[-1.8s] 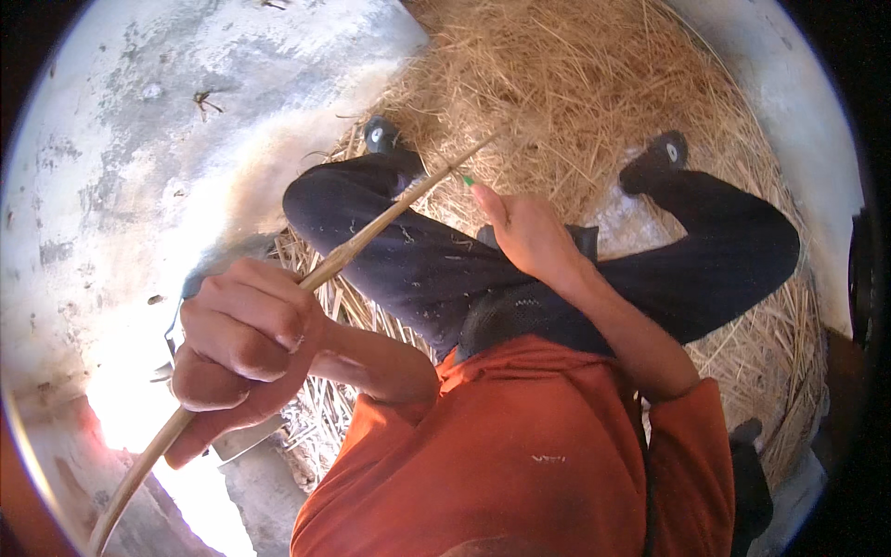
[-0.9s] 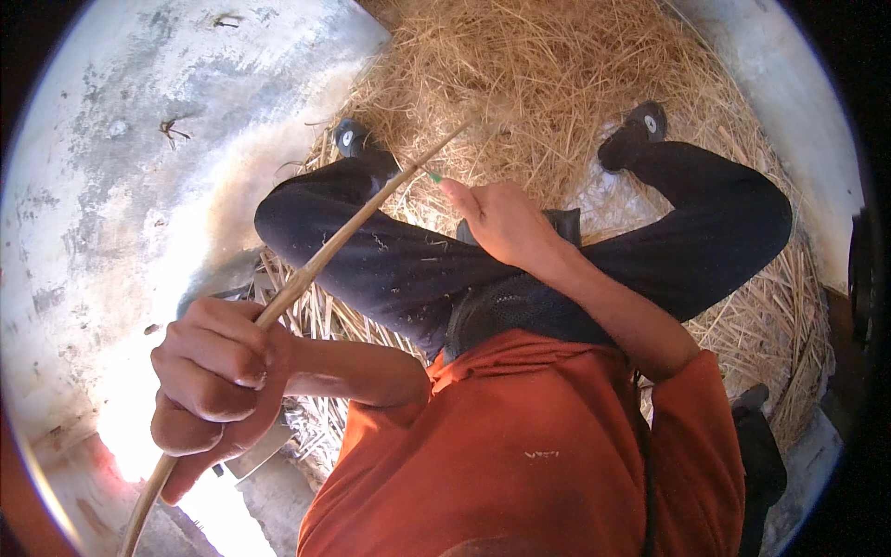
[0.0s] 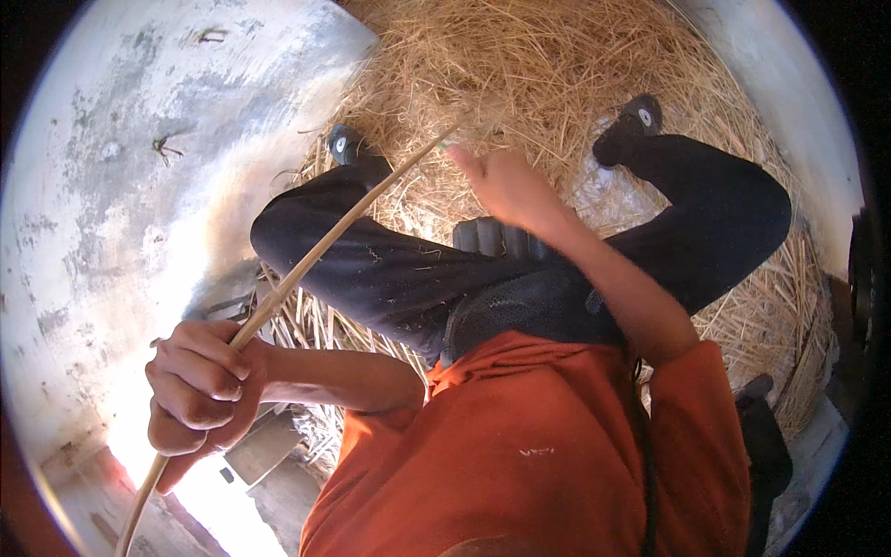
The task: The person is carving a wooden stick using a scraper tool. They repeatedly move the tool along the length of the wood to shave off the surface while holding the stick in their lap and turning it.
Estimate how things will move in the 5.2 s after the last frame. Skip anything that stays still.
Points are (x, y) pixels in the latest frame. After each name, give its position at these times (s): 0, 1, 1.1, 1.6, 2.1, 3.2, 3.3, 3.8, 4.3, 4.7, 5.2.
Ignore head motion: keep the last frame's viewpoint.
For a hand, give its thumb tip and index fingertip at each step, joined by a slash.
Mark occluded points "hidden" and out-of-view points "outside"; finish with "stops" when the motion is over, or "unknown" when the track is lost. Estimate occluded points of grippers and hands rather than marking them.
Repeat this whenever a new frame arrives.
long wooden stick: (283, 290) (299, 312) (299, 308) (295, 293) (294, 304) (275, 261) (259, 260) (278, 226) (249, 213) (246, 214) (258, 224)
green-handled scraper knife: (444, 143) (398, 231) (387, 242) (401, 221) (417, 199) (525, 128) (478, 112) (463, 122) (458, 115) (425, 110) (468, 86)
left hand: (163, 478)/(208, 422) (193, 502)/(241, 441) (190, 499)/(239, 439) (181, 496)/(228, 437) (192, 499)/(239, 438) (149, 448)/(184, 391) (137, 436)/(172, 380) (99, 398)/(145, 360) (98, 392)/(128, 330) (93, 404)/(123, 333) (92, 387)/(143, 348)
right hand: (451, 154)/(491, 195) (413, 250)/(442, 265) (413, 251)/(442, 266) (412, 239)/(448, 257) (434, 214)/(471, 237) (525, 131)/(536, 143) (492, 120)/(510, 150) (461, 129)/(489, 151) (464, 122)/(478, 138) (463, 126)/(479, 141) (479, 91)/(494, 122)

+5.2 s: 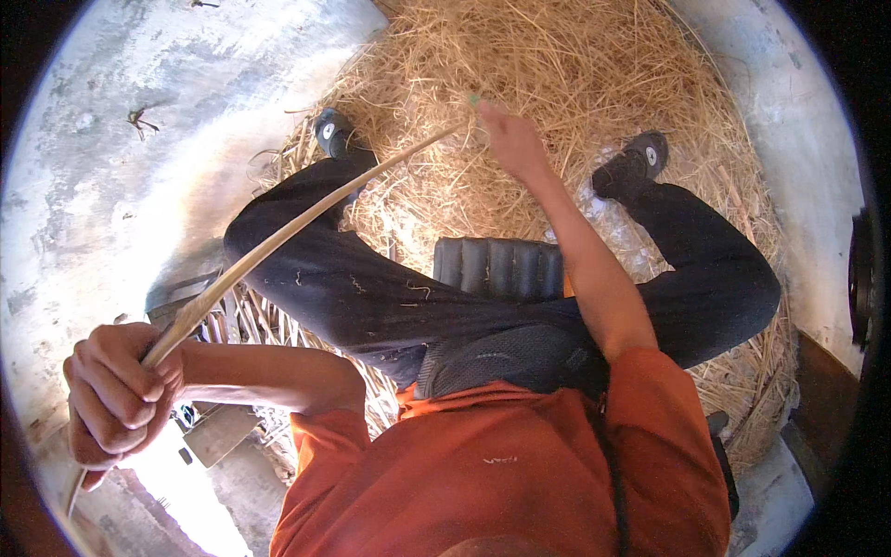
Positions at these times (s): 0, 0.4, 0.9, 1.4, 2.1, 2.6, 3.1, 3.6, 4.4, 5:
long wooden stick: (230, 278) (236, 286) (201, 273) (203, 257) (239, 318) (239, 344) (219, 352) (228, 379) (241, 388) (244, 385)
green-handled scraper knife: (473, 100) (535, 165) (451, 144) (478, 134) (399, 233) (388, 250) (392, 230) (360, 278) (435, 217) (455, 188)
right hand: (486, 109)/(494, 142) (532, 165)/(549, 180) (470, 157)/(519, 193) (493, 161)/(515, 209) (413, 259)/(433, 284) (409, 280)/(428, 293) (405, 257)/(425, 269) (384, 304)/(418, 314) (447, 240)/(469, 263) (465, 204)/(480, 231)

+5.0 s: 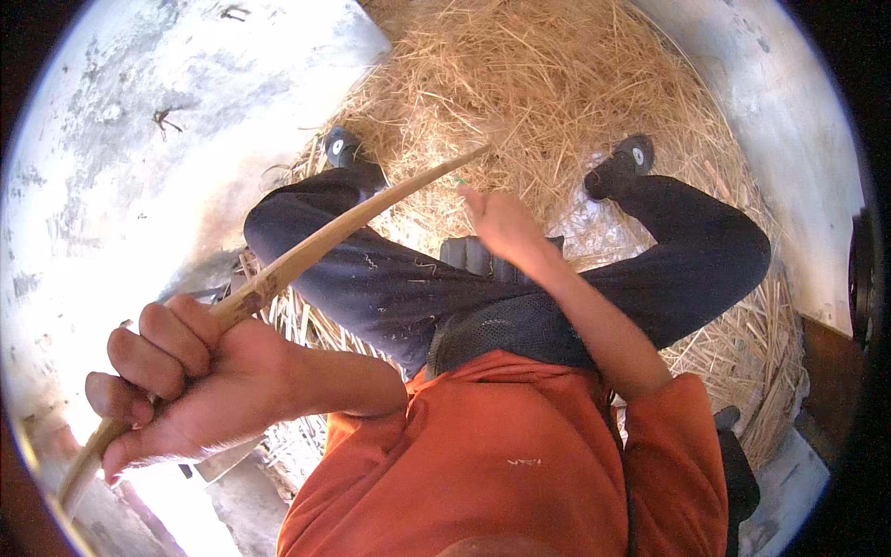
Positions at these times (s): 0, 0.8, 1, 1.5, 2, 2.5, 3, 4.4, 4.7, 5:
long wooden stick: (278, 274) (297, 296) (301, 300) (294, 310) (293, 298) (277, 271) (247, 277) (289, 280) stops
green-handled scraper knife: (459, 184) (445, 200) (406, 266) (443, 216) (436, 217) (459, 163) (410, 219) (379, 246) (399, 230) (496, 180)
left hand: (103, 475)/(153, 399) (139, 515)/(193, 444) (142, 509)/(196, 441) (144, 511)/(198, 442) (143, 511)/(180, 436) (107, 477)/(143, 399) (98, 452)/(118, 354) (138, 474)/(109, 371) (136, 480)/(105, 378) (148, 491)/(115, 392)
right hand: (469, 197)/(483, 225) (452, 214)/(468, 237) (434, 274)/(451, 297) (455, 235)/(473, 264) (453, 226)/(467, 256) (463, 180)/(481, 202) (414, 249)/(432, 247) (403, 280)/(430, 294) (423, 248)/(439, 257) (506, 207)/(521, 220)

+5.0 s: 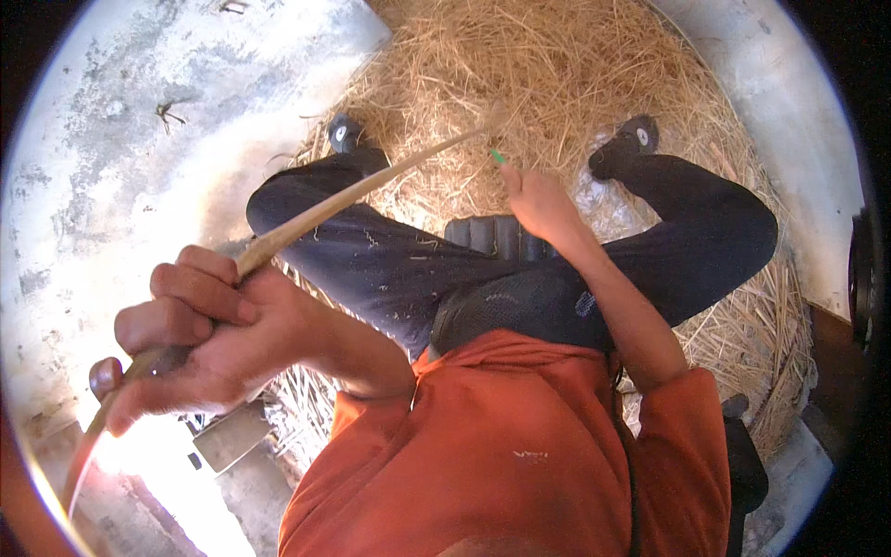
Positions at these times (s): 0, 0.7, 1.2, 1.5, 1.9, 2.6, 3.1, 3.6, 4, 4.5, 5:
long wooden stick: (276, 240) (291, 222) (293, 232) (286, 238) (273, 243) (289, 240) (268, 228) (279, 251) (276, 203) (264, 208) (278, 211)
green-handled scraper knife: (497, 157) (427, 180) (395, 195) (357, 234) (367, 225) (384, 211) (405, 179) (430, 173) (429, 166) (426, 157) (399, 176)
left hand: (131, 451)/(106, 349) (98, 410)/(150, 322) (123, 449)/(162, 362) (132, 450)/(176, 374) (120, 411)/(178, 356) (115, 427)/(198, 367) (85, 398)/(150, 328) (107, 424)/(152, 335) (86, 394)/(138, 314) (82, 387)/(130, 301) (80, 352)/(137, 301)
right hand: (508, 184)/(524, 197) (438, 200)/(463, 219) (420, 218)/(444, 244) (397, 255)/(426, 274) (396, 253)/(422, 269) (411, 226)/(437, 251) (411, 222)/(443, 245) (442, 187)/(470, 209) (554, 195)/(558, 194) (445, 164)/(462, 195) (418, 189)/(445, 208)

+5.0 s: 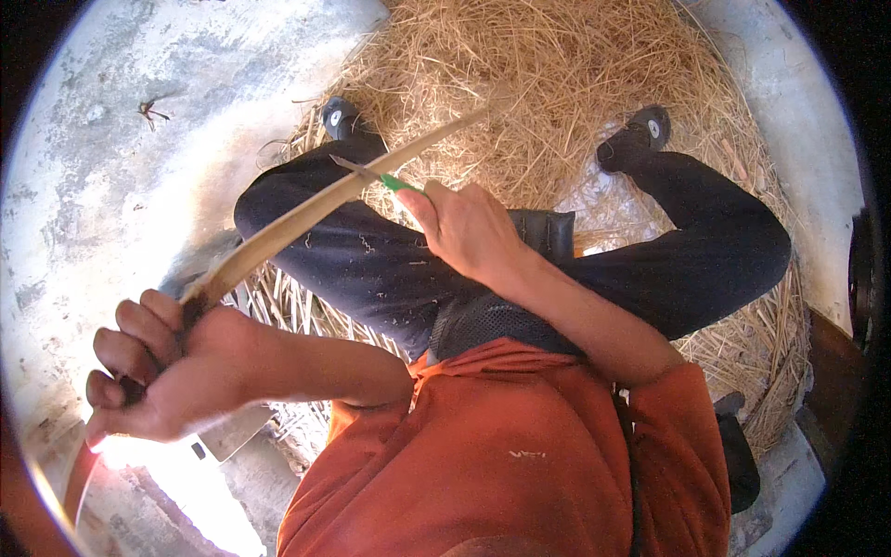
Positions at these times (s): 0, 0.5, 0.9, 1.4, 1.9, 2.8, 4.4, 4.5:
long wooden stick: (251, 255) (222, 251) (243, 231) (246, 209) (261, 214) (237, 287) (235, 246) (236, 246)
green-handled scraper knife: (390, 181) (502, 123) (422, 139) (511, 127) (474, 127) (358, 221) (373, 177) (369, 180)
left hand: (81, 439)/(120, 375) (77, 413)/(108, 343) (49, 400)/(96, 341) (48, 354)/(99, 317) (49, 367)/(101, 338) (128, 498)/(157, 435) (81, 443)/(121, 382) (81, 444)/(122, 383)
right hand: (411, 197)/(441, 213) (516, 143)/(527, 160) (439, 146)/(463, 175) (521, 136)/(538, 154) (488, 142)/(504, 152) (375, 248)/(415, 262) (405, 192)/(430, 216) (398, 195)/(428, 221)

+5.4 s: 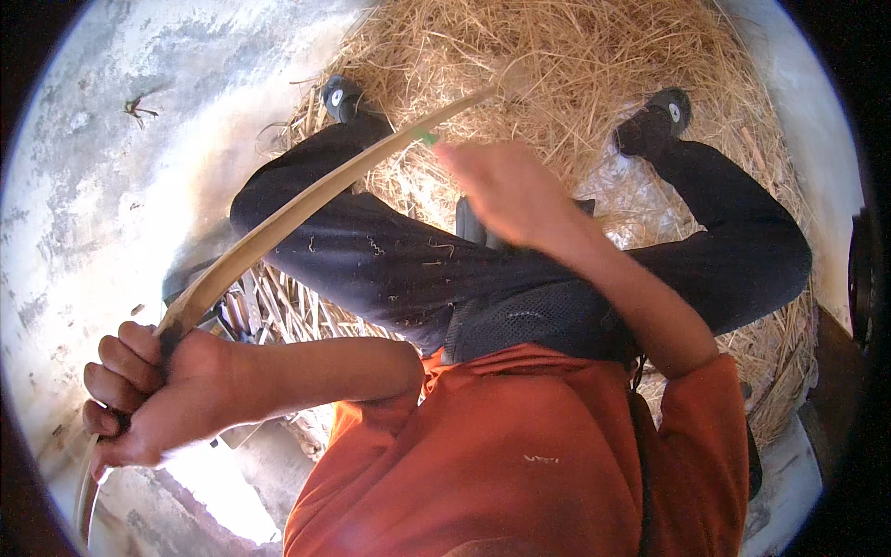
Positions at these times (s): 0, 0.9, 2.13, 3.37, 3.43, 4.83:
long wooden stick: (230, 265) (215, 284) (206, 332) (228, 406) (221, 398) (227, 339)
green-handled scraper knife: (427, 138) (483, 120) (297, 245) (399, 150) (377, 173) (439, 146)
left hand: (81, 455)/(117, 404) (79, 492)/(106, 425) (124, 545)/(140, 480) (158, 521)/(180, 463) (158, 517)/(172, 460) (138, 513)/(153, 448)
right hand: (449, 157)/(465, 172) (503, 152)/(515, 167) (330, 292)/(392, 300) (415, 184)/(451, 192) (409, 200)/(444, 204) (457, 155)/(491, 188)

